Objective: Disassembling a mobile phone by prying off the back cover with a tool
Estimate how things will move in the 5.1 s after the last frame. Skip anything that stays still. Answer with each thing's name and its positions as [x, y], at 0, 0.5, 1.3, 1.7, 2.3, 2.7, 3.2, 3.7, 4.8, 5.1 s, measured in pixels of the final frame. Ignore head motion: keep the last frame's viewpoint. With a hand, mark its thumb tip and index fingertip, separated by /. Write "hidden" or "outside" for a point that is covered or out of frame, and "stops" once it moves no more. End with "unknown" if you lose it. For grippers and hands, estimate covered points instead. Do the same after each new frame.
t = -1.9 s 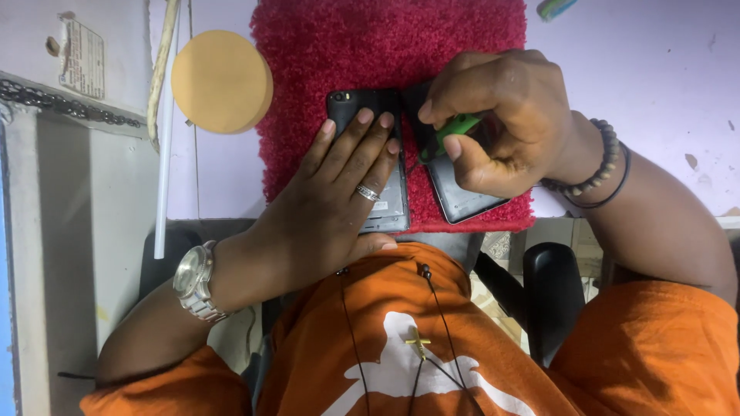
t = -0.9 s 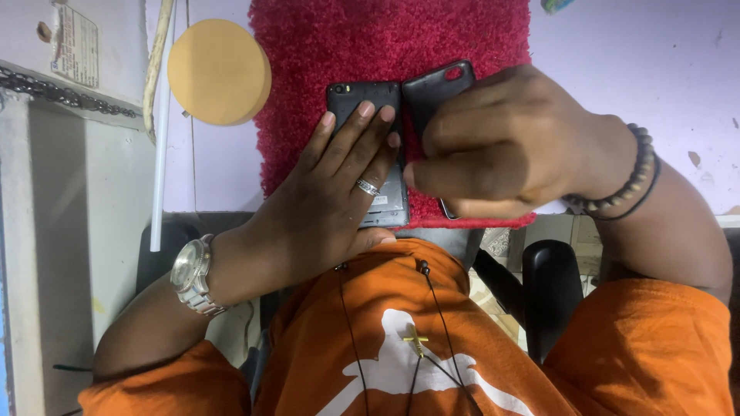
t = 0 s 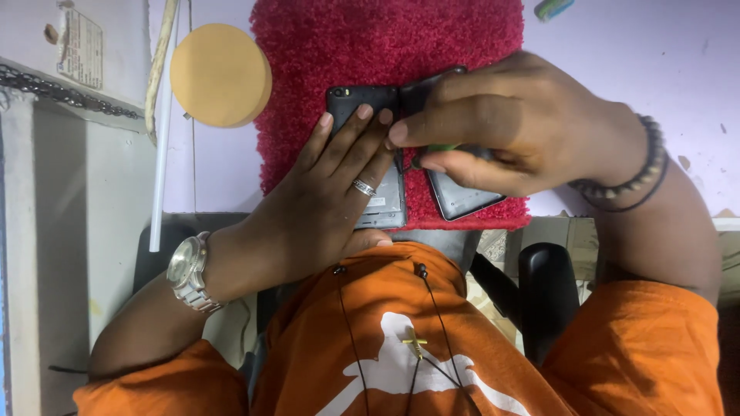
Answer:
black mobile phone without back cover: [365, 156] [366, 158] [368, 157] [368, 159] [369, 159] [369, 159] [369, 159] [368, 159] [380, 164] [380, 164]
green screwdriver: [439, 149] [441, 151] [440, 149] [445, 143] [446, 139] [447, 137] [447, 136] hidden [523, 107] [528, 106]
left hand: [392, 243]/[399, 140] [392, 242]/[396, 142] [394, 246]/[394, 143] [396, 246]/[393, 143] [396, 247]/[394, 142] [398, 249]/[394, 145] [397, 249]/[393, 144] [394, 247]/[395, 142] [461, 175]/[455, 147] [466, 166]/[451, 165]
right hand: [428, 162]/[398, 130] [425, 196]/[428, 126] [469, 158]/[396, 108] [428, 171]/[410, 123] [450, 157]/[415, 110] [449, 155]/[412, 107] [451, 156]/[407, 108] [437, 179]/[411, 162] [500, 109]/[471, 88] [505, 112]/[472, 89]

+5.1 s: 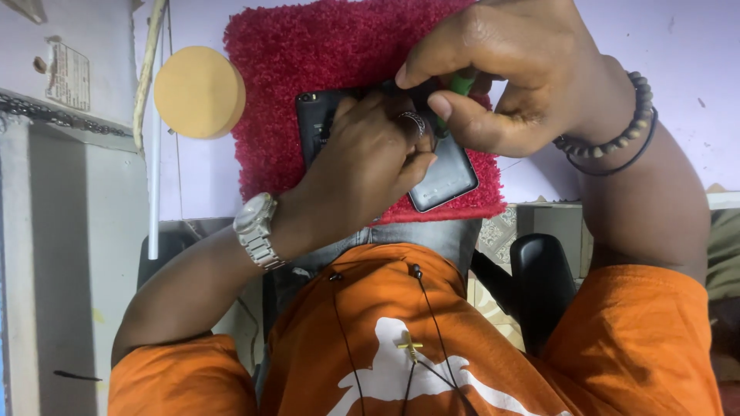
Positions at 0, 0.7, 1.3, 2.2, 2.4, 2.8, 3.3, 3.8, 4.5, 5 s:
green screwdriver: [457, 90] [446, 76] [415, 93] [383, 123] [390, 122] [392, 113] [392, 118] [391, 121] [388, 124] [420, 107]
left hand: [431, 158]/[417, 158] [384, 210]/[360, 170] [400, 242]/[369, 167] [403, 238]/[370, 165] [402, 238]/[370, 165] [398, 237]/[371, 166] [399, 246]/[367, 169] [364, 202]/[370, 168] [393, 248]/[369, 168] [390, 241]/[366, 169]
right hand: [434, 97]/[407, 80] [418, 84]/[410, 66] [387, 100]/[387, 83] [391, 125]/[356, 107] [387, 145]/[365, 108] [390, 117]/[348, 80] [387, 122]/[350, 96] [399, 133]/[359, 111] [396, 111]/[365, 100] [403, 109]/[384, 94]

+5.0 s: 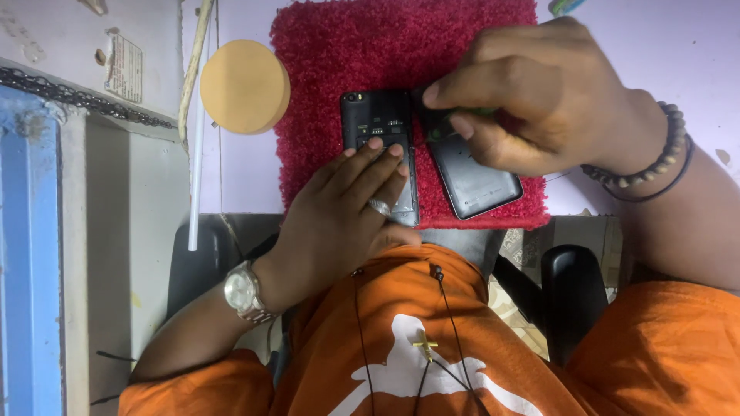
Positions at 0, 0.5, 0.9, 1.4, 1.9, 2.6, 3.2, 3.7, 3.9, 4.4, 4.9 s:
green screwdriver: [474, 114] [536, 101] [528, 63] [460, 98] [446, 110] [431, 119] [445, 102] [443, 101] [446, 102] [451, 90] [446, 94]
left hand: [422, 245]/[403, 171] [469, 162]/[441, 166] [441, 224]/[403, 127] [420, 255]/[387, 169] [420, 249]/[389, 171] [418, 250]/[390, 169] [421, 249]/[388, 170] [413, 266]/[387, 166] [407, 248]/[382, 158] stops
right hand: [457, 116]/[436, 98] [506, 96]/[485, 84] [504, 50]/[491, 37] [449, 82]/[450, 73] [440, 112]/[438, 97] [436, 114]/[413, 103] [443, 110]/[405, 66] [443, 102]/[416, 64] [430, 101]/[424, 82] [441, 100]/[430, 52] [447, 106]/[420, 66]

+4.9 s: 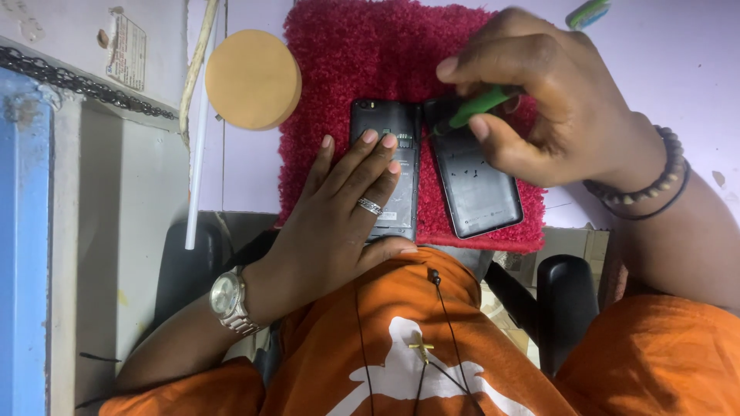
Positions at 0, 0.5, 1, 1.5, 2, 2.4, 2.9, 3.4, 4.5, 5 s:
black mobile phone without back cover: [383, 171] [383, 173] [385, 174] [386, 172] [390, 173] [405, 173] [392, 171] [378, 169] [353, 170] [355, 171]
green screwdriver: [478, 105] [480, 99] [479, 106] [495, 83] [535, 82] [558, 97] [582, 74] [500, 122] [457, 154] [459, 160]
left hand: [417, 251]/[401, 165] [417, 251]/[401, 166] [418, 252]/[399, 167] [416, 250]/[398, 166] [436, 262]/[435, 168] [498, 257]/[477, 160] [454, 263]/[443, 170] [380, 247]/[397, 191] [391, 215]/[399, 159] [390, 214]/[399, 158]
right hand: [477, 118]/[453, 75] [474, 115]/[450, 52] [492, 116]/[451, 76] [465, 91]/[465, 51] [503, 70]/[501, 46] [521, 88]/[512, 70] [549, 51]/[554, 47] [465, 122]/[455, 111] [453, 170]/[456, 135] [477, 158]/[423, 141]

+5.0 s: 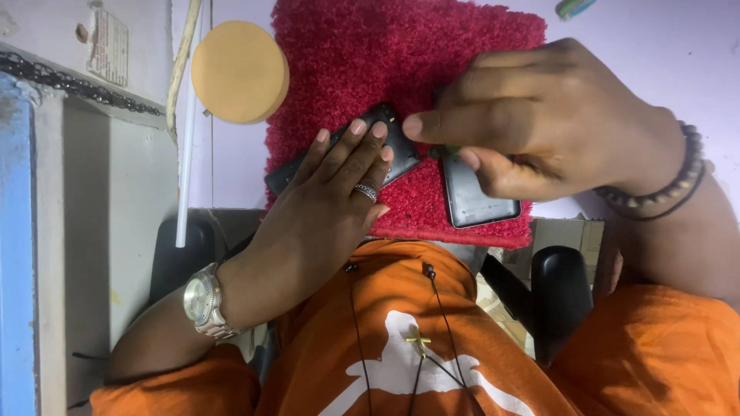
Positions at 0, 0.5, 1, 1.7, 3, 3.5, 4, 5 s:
green screwdriver: [446, 150] [456, 139] [460, 137] [444, 150] [474, 135] [518, 120] [567, 115] [461, 116]
left hand: [382, 207]/[389, 150] [381, 209]/[388, 152] [383, 209]/[389, 150] [361, 200]/[389, 153] [367, 199]/[389, 151] [444, 246]/[466, 189] [461, 258]/[485, 177] [384, 190]/[381, 128]
right hand: [464, 148]/[411, 132] [464, 141]/[424, 121] [460, 146]/[428, 122] [468, 150]/[435, 135] [469, 135]/[451, 114] [493, 103]/[483, 98] [602, 73]/[595, 56] [462, 106]/[466, 116]

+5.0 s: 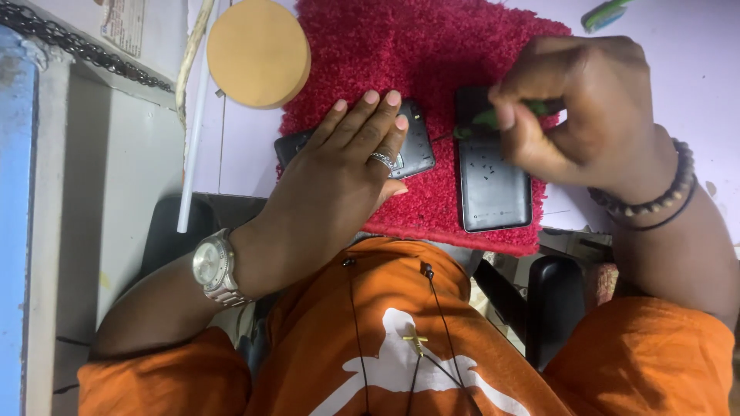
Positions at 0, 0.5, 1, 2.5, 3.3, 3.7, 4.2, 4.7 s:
green screwdriver: [491, 117] [499, 108] [513, 99] [509, 122] [516, 117] [493, 130] [509, 103] [514, 102]
left hand: [400, 185]/[404, 122] [399, 185]/[406, 121] [401, 185]/[407, 119] [471, 360]/[521, 357] [446, 358]/[464, 328] [434, 198]/[407, 107] [437, 185]/[408, 107] [437, 185]/[408, 106]
right hand: [495, 107]/[496, 117] [468, 151]/[514, 75] [499, 105]/[513, 77] [484, 119]/[483, 107] [482, 119]/[507, 108] [509, 141]/[505, 129] [484, 109]/[476, 91] [489, 108]/[477, 85]

